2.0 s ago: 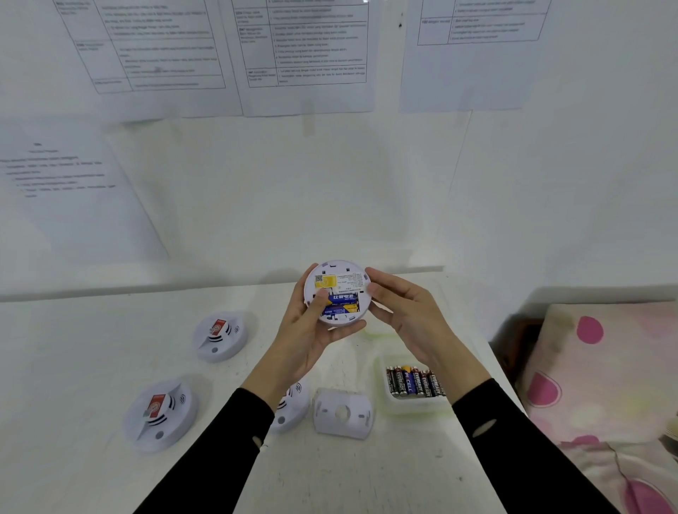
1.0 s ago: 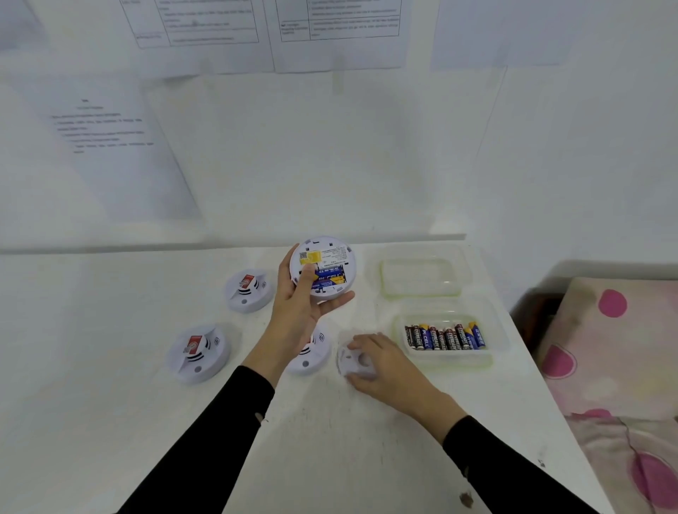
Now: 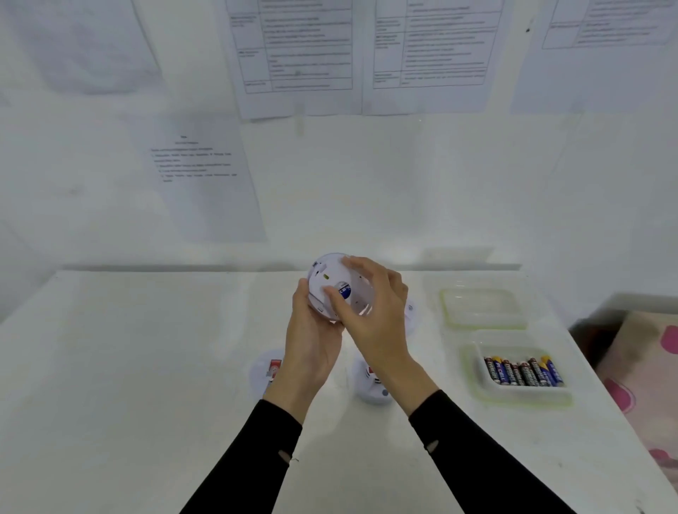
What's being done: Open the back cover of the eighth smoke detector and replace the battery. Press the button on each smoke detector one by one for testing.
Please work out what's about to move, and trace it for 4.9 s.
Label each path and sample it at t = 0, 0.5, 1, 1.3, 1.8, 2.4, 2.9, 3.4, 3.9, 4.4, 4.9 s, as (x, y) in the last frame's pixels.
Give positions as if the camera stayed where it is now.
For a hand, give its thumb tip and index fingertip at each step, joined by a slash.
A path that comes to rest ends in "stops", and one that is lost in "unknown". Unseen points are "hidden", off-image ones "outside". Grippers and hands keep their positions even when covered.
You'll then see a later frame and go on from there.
round white smoke detector: (335, 285) (294, 275) (259, 281) (249, 278) (243, 275) (232, 286) (225, 285) (222, 287) (235, 286) (245, 310) (245, 305)
white plastic back cover: (343, 288) (287, 276) (234, 279) (219, 277) (212, 272) (208, 282) (208, 283) (201, 284) hidden hidden hidden
left hand: (307, 282)/(337, 272) (269, 276)/(299, 263) (230, 283)/(257, 263) (214, 276)/(238, 261) (211, 275)/(238, 256) (210, 268)/(226, 247) (201, 268)/(217, 245) (196, 273)/(214, 253) (247, 294)/(216, 252) (251, 325)/(234, 293) (227, 305)/(232, 297)
right hand: (325, 289)/(346, 258) (280, 291)/(291, 259) (238, 294)/(251, 256) (236, 293)/(249, 255) (225, 292)/(239, 253) (218, 302)/(224, 258) (211, 304)/(220, 261) (200, 304)/(221, 262) (277, 250)/(256, 260) (254, 318)/(269, 303) (243, 324)/(263, 297)

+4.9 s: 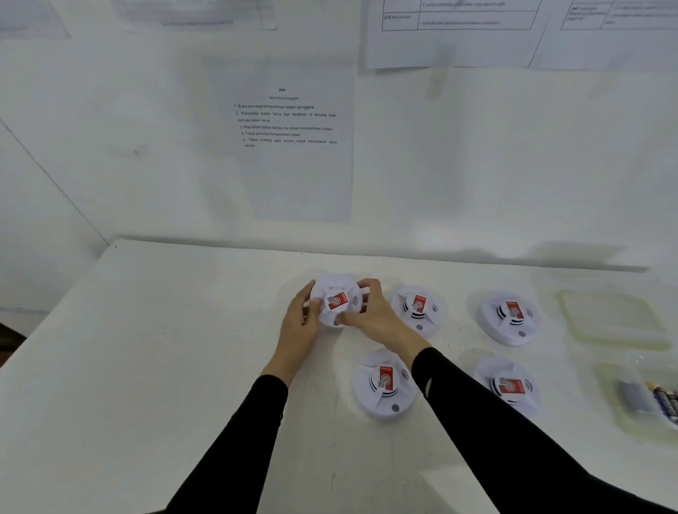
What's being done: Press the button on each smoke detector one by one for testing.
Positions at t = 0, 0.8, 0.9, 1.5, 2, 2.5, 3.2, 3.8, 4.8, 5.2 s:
left hand: (318, 299)/(318, 288) (317, 303)/(309, 283) (315, 304)/(309, 283) (315, 303)/(311, 283) (315, 302)/(309, 284) (316, 302)/(310, 285) (314, 304)/(308, 288) (313, 300)/(309, 290) (382, 296)/(395, 286) (400, 306)/(400, 314)
right hand: (337, 323)/(355, 291) (335, 319)/(351, 288) (335, 318)/(351, 287) (335, 318)/(351, 287) (350, 306)/(354, 289) (353, 308)/(353, 290) (352, 309)/(352, 291) (353, 309)/(351, 294) (455, 299)/(450, 281) (423, 327)/(428, 306)

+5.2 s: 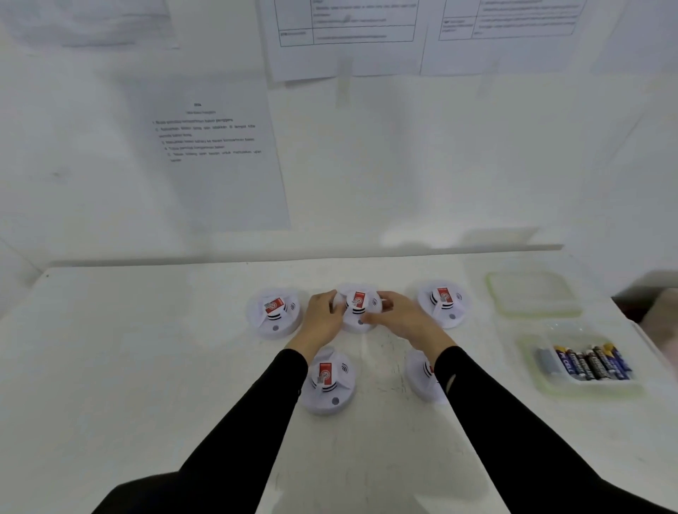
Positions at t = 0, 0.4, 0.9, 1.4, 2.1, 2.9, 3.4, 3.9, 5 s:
left hand: (341, 303)/(342, 311) (346, 310)/(341, 289) (345, 310)/(338, 284) (344, 309)/(338, 284) (343, 309)/(337, 284) (344, 309)/(336, 284) (343, 310)/(337, 285) (344, 310)/(338, 284) (304, 351)/(305, 333)
right hand: (361, 320)/(367, 300) (362, 322)/(373, 291) (360, 323)/(372, 289) (362, 321)/(372, 290) (362, 321)/(372, 290) (363, 319)/(373, 290) (363, 319)/(373, 290) (363, 318)/(373, 291) (354, 361)/(357, 344)

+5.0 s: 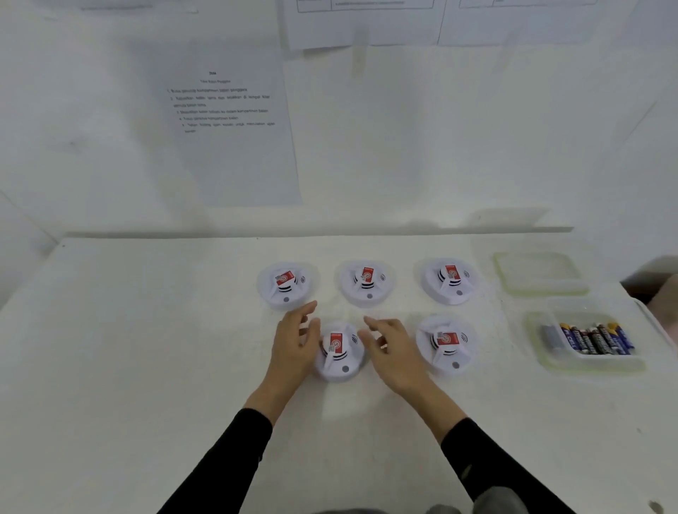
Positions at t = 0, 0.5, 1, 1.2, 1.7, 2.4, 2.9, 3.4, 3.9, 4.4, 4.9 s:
round white smoke detector: (338, 350) (329, 345) (323, 346) stops
left hand: (314, 321)/(314, 304) (305, 346)/(304, 322) (301, 347)/(299, 323) stops
right hand: (362, 331)/(365, 316) (333, 368)/(348, 328) (323, 369)/(344, 332) (323, 369)/(343, 333) (323, 368)/(344, 332) (326, 364)/(344, 329) (325, 363)/(344, 329) (325, 363)/(344, 329) (325, 363)/(345, 329) (322, 370)/(343, 330) (323, 371)/(345, 330)

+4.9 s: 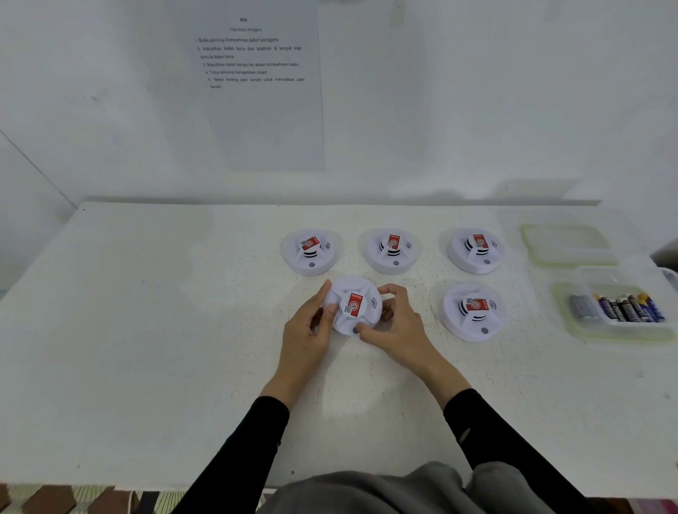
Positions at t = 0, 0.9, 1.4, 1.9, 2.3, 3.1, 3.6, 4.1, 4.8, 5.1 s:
left hand: (331, 308)/(325, 284) (331, 309)/(326, 284) (330, 308)/(327, 284) (330, 308)/(328, 283) (330, 308)/(327, 283) (330, 307)/(326, 289) (317, 309)/(316, 292) (437, 350)/(447, 332) (461, 299)/(454, 283) (459, 299)/(449, 282)
right hand: (354, 330)/(374, 292) (360, 327)/(375, 293) (375, 319)/(377, 295) (374, 318)/(377, 294) (375, 319)/(377, 294) (372, 319)/(373, 299) (392, 326)/(384, 303) (522, 341)/(516, 331) (490, 327)/(508, 290) (490, 323)/(502, 288)

